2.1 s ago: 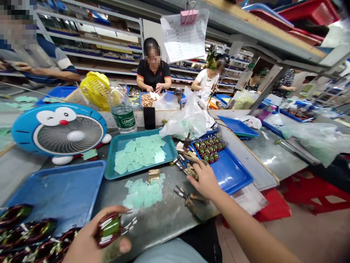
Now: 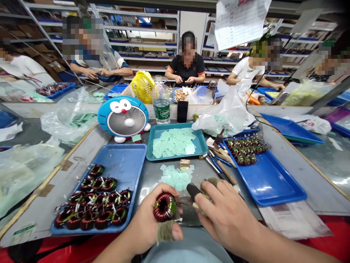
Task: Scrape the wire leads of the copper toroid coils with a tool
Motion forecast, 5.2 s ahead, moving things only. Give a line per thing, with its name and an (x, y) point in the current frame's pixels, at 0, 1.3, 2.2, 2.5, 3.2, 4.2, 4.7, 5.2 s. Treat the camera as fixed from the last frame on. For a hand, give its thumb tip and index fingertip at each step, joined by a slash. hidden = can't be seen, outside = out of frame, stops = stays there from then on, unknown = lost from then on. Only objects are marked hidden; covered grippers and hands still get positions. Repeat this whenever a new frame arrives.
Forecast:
copper toroid coil with green core: (165, 207) (177, 233) (162, 205) (163, 205) (152, 186) (148, 184) (146, 190) (153, 200)
pliers with cream taped handles: (197, 205) (216, 212) (221, 187) (223, 183) (230, 181) stops
white-tipped scraping tool: hidden hidden hidden hidden (212, 161) (160, 213) stops
left hand: (183, 241)/(175, 198) (182, 245)/(184, 230) (182, 226)/(174, 198) (183, 223)/(176, 196) (145, 175)/(158, 178) (135, 169)/(152, 172) (142, 176)/(156, 181) (152, 184)/(161, 189)
right hand: (200, 205)/(199, 205) (215, 209)/(216, 208) (217, 185)/(219, 182) (220, 181)/(223, 177) (214, 166)/(216, 162) (168, 237)/(168, 227) unknown

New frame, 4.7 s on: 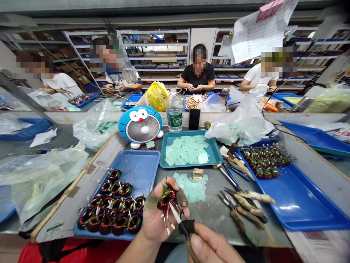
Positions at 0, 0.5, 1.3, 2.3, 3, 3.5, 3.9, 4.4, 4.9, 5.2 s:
copper toroid coil with green core: (166, 199) (173, 210) (165, 202) (186, 209) outside (296, 257) (297, 258) (298, 255) (295, 241) (265, 224)
white-tipped scraping tool: (179, 222) (180, 221) (222, 170) hidden hidden hidden hidden hidden hidden hidden
small pale green insulating piece: hidden hidden hidden (246, 190) hidden hidden hidden hidden outside (313, 242)
left hand: (162, 185)/(175, 190) (172, 193)/(180, 199) (161, 191)/(174, 190) (176, 204)/(181, 195) outside outside/(302, 259) outside/(302, 258) outside/(302, 258) outside/(302, 245) (279, 246)/(274, 224)

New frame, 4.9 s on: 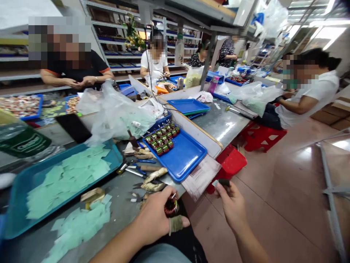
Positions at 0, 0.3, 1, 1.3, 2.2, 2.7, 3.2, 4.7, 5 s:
copper toroid coil with green core: (171, 206) (144, 217) (116, 236) (111, 237) (103, 242) (99, 256) outside outside outside
small pale green insulating piece: (215, 184) (170, 203) (113, 236) (106, 238) (106, 240) (105, 251) (100, 262) outside outside
left hand: (185, 220)/(176, 203) (154, 227)/(151, 210) (131, 247)/(130, 217) (118, 242)/(125, 216) (120, 243)/(119, 227) (117, 250)/(116, 243) (113, 260)/(116, 249) outside outside
right hand: (217, 183)/(215, 181) (174, 203)/(172, 196) (132, 234)/(112, 245) (125, 236)/(103, 249) (107, 238)/(109, 218) (97, 258)/(104, 225) outside/(106, 233) outside/(91, 260) outside

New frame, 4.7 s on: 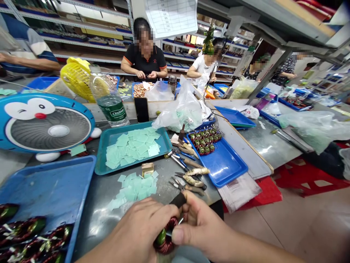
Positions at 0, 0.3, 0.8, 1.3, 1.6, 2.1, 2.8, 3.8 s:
copper toroid coil with green core: (166, 235) (166, 241) (164, 233) (163, 227) (165, 215) (118, 208) (80, 230) (131, 218)
small pale green insulating piece: (169, 234) (169, 240) (165, 231) (166, 220) (166, 214) hidden hidden (132, 216)
left hand: (171, 237)/(176, 231) (173, 245)/(177, 237) (167, 234)/(175, 226) (163, 227)/(173, 219) (177, 225)/(175, 207) (111, 192)/(134, 198) (66, 217)/(98, 218) (154, 223)/(145, 203)
right hand: (177, 246)/(177, 211) (175, 249)/(176, 219) (165, 237)/(169, 209) (163, 225)/(170, 210) (173, 206)/(170, 203) (180, 202)/(174, 202) (183, 188)/(185, 182) (171, 200)/(175, 188)

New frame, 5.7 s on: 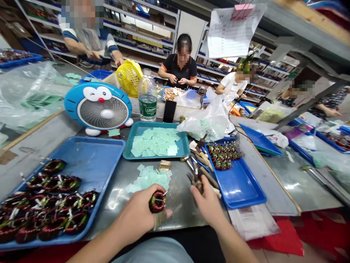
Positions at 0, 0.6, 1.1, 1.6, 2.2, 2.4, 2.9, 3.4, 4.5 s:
copper toroid coil with green core: (157, 202) (156, 191) (154, 194) (154, 196) (149, 219) (147, 221) (146, 212) (146, 217) (148, 227)
pliers with cream taped handles: (207, 187) (197, 189) (210, 203) (196, 234) (193, 204) (190, 206) (183, 223) (187, 221) (190, 223)
pliers with brown handles: (196, 180) (189, 192) stops
small pale green insulating piece: (159, 200) (156, 189) (155, 194) (155, 195) (150, 219) (148, 220) (147, 212) (147, 216) (149, 226)
left hand: (168, 212)/(163, 200) (172, 204)/(167, 189) (171, 209)/(164, 190) (174, 213)/(166, 192) (161, 242)/(158, 220) (162, 250)/(157, 224) (159, 225)/(155, 212) (166, 237)/(161, 207) (168, 244)/(159, 221)
right hand: (193, 184)/(195, 177) (197, 194)/(201, 185) (215, 201)/(212, 191) (198, 240)/(185, 228) (195, 211)/(190, 209) (193, 213)/(192, 214) (189, 226)/(185, 224) (193, 221)/(191, 222) (199, 229)/(198, 227)

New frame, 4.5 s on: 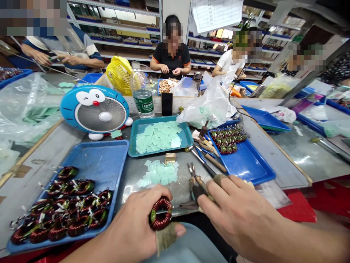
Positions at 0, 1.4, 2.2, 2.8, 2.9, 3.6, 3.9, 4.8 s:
copper toroid coil with green core: (161, 213) (151, 227) (150, 219) (154, 215) (154, 216) (152, 218) (150, 215) (140, 195)
pliers with cream taped handles: (199, 206) (186, 217) (186, 209) (186, 204) (186, 204) (185, 208) (187, 213) (201, 219)
small pale green insulating piece: (161, 213) (149, 226) (145, 218) (149, 214) (149, 215) (146, 217) (143, 210) (137, 195)
left hand: (181, 226)/(170, 207) outside/(162, 212) (166, 253)/(158, 197) (165, 253)/(160, 199) (166, 254)/(161, 201) (159, 256)/(159, 200) (158, 261)/(155, 199) (159, 206)/(148, 188)
right hand: (209, 210)/(208, 208) (193, 214)/(191, 214) (192, 206)/(190, 205) (192, 204)/(191, 203) (193, 204)/(192, 203) (192, 210)/(190, 209) (187, 224)/(185, 218) (193, 223)/(195, 226)

